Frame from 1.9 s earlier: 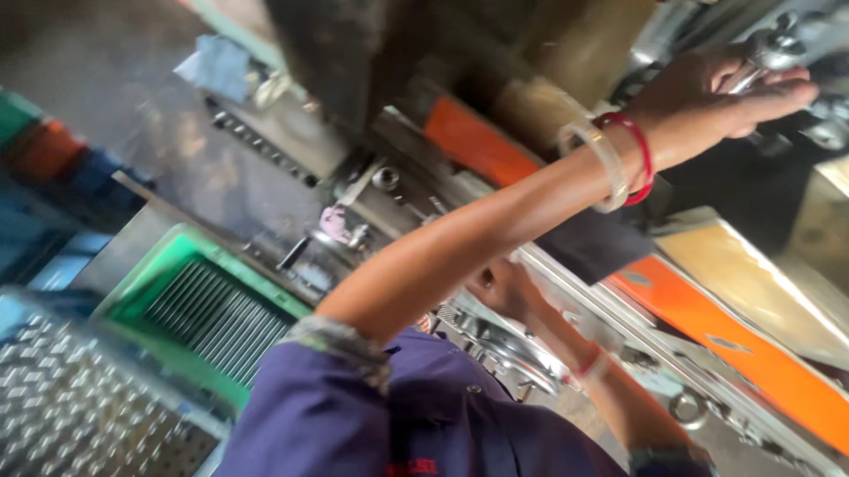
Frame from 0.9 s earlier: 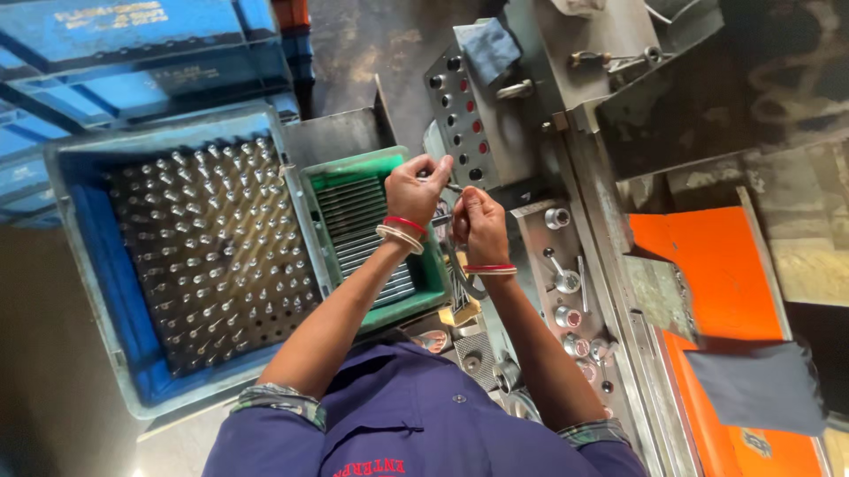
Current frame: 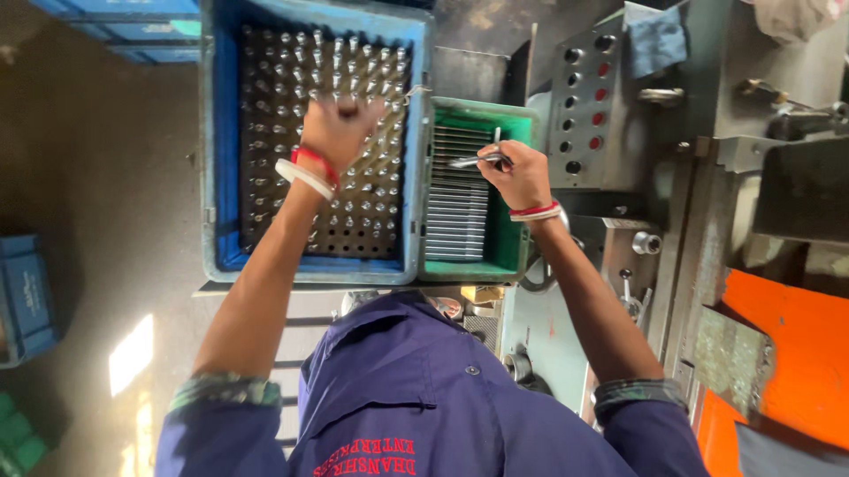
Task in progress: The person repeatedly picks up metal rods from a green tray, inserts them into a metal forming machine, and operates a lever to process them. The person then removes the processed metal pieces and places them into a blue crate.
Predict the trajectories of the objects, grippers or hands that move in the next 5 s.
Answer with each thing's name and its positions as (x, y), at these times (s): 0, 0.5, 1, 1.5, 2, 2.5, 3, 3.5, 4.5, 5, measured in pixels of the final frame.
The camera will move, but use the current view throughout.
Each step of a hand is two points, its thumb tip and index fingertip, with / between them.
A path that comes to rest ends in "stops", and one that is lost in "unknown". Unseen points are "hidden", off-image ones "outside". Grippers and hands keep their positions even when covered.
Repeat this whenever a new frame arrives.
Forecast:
steel rod: hidden hidden (397, 224) (506, 231) (517, 221) (514, 261) (540, 262) (415, 212) outside hidden
small metal drive clamp: (499, 156) (466, 182) (433, 207) (489, 206) (516, 215) (500, 234) (536, 244) (429, 186) outside hidden
left hand: (381, 104)/(371, 127) (370, 229)/(370, 236) (390, 213)/(375, 217) (498, 182)/(499, 196) (550, 226)/(536, 223) (526, 239)/(509, 253) (574, 263)/(545, 271) (455, 161)/(458, 164) outside outside
right hand: (479, 163)/(482, 154) (438, 152)/(433, 151) (431, 215)/(429, 205) (529, 262)/(537, 267) (526, 294)/(523, 296) (518, 297)/(529, 287) (554, 314)/(538, 344) (506, 435)/(485, 450) outside outside

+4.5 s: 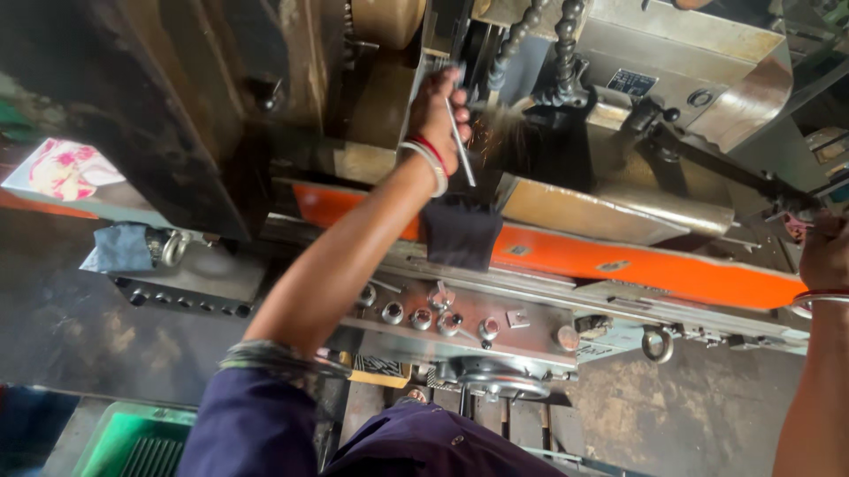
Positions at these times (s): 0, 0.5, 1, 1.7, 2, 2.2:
left hand: (451, 70)/(456, 72) (493, 103)/(492, 104) (514, 144)/(516, 145) (520, 148)/(519, 150) (521, 125)/(517, 118) (530, 96)/(529, 95)
right hand: (821, 202)/(816, 208) (802, 167)/(794, 186) (809, 172)/(791, 178) (807, 173)/(801, 182) (808, 170)/(801, 180) unknown

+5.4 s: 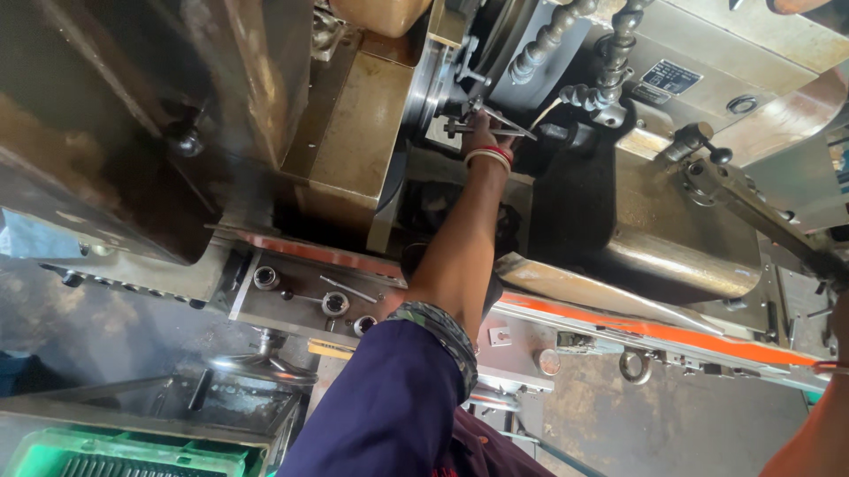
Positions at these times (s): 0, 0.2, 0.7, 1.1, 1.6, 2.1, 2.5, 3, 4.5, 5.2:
steel rod: (494, 130) (497, 128) (506, 142) (491, 146) (91, 366) (60, 437) outside outside hidden hidden
small metal drive clamp: (455, 129) (457, 131) (465, 136) (497, 124) (83, 355) (32, 450) outside outside outside outside
small chrome lever with black knob: (312, 299) (312, 299) (312, 299) (312, 302) (313, 307) (296, 330) stops
left hand: (475, 92)/(474, 91) (475, 89)/(475, 84) (491, 100)/(500, 94) (521, 158)/(521, 128) (97, 339)/(112, 339) (32, 421)/(59, 431) (9, 469)/outside outside outside outside

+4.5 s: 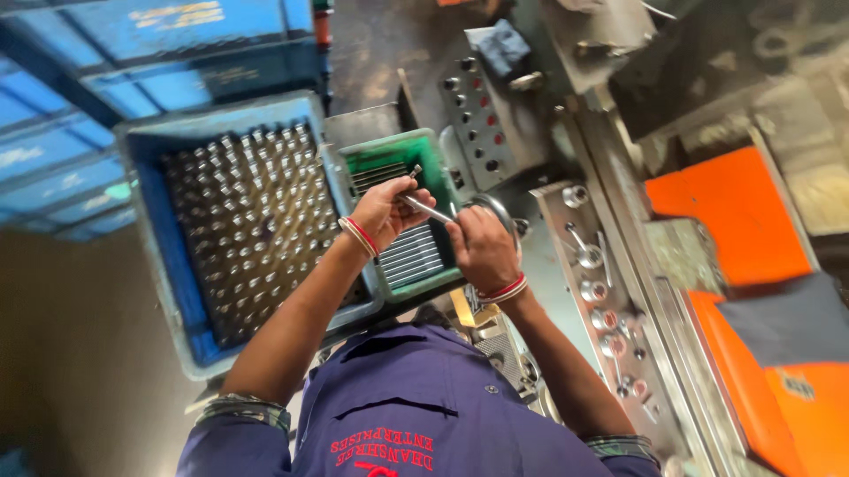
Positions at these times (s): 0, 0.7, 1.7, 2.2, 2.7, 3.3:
steel rod: (427, 209) (469, 219) (455, 176) (419, 208) (817, 202) hidden
small metal drive clamp: (405, 193) (444, 203) (459, 167) (430, 182) outside hidden
left hand: (404, 176)/(413, 185) (472, 193)/(466, 216) (456, 150)/(458, 164) (447, 163)/(449, 165) outside outside
right hand: (449, 225)/(460, 227) (485, 247)/(485, 237) (526, 263)/(529, 291) outside outside outside

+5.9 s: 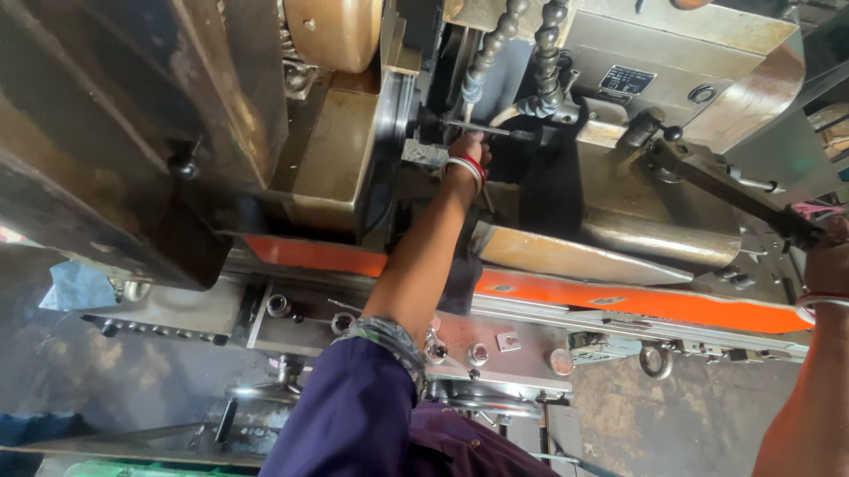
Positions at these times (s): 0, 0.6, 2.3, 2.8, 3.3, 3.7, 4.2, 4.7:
steel rod: (486, 196) (494, 174) (490, 167) (492, 161) (475, 146) (480, 126) stops
small metal drive clamp: (442, 121) (442, 121) hidden hidden hidden (435, 139) stops
left hand: (486, 118)/(490, 130) (479, 99)/(488, 113) (453, 95)/(467, 109) (459, 120)/(473, 126) (451, 114)/(458, 123) (446, 107)/(449, 106) stops

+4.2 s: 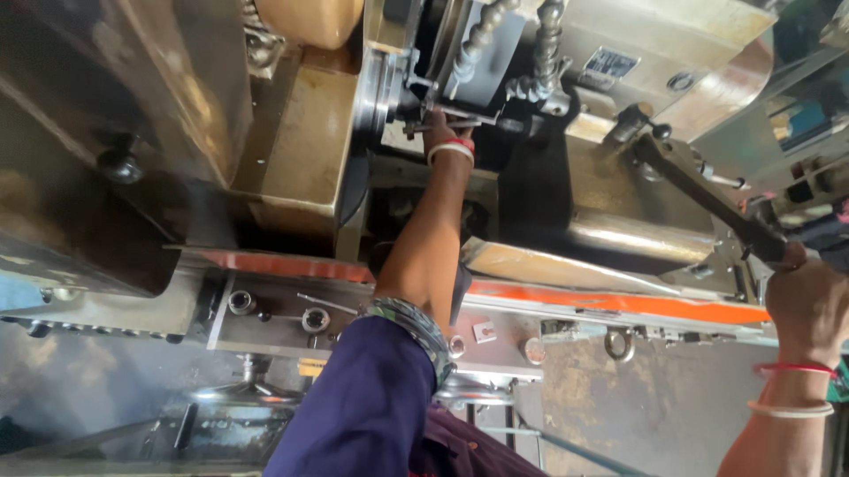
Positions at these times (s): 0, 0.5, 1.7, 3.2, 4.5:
steel rod: (451, 126) (449, 126) (94, 303) outside hidden
steel rod: (464, 115) (463, 116) (405, 176) hidden hidden
small metal drive clamp: (415, 129) (412, 128) (92, 294) outside outside
small metal drive clamp: (430, 102) (430, 102) (368, 161) hidden hidden
small chrome lever with black knob: (291, 318) (291, 318) (301, 323) (227, 399) (227, 399)
left hand: (427, 92)/(432, 90) (425, 89)/(427, 86) (121, 287)/(108, 277) outside outside
right hand: (797, 258)/(794, 274) (799, 243)/(799, 282) (256, 355)/(251, 319) outside outside

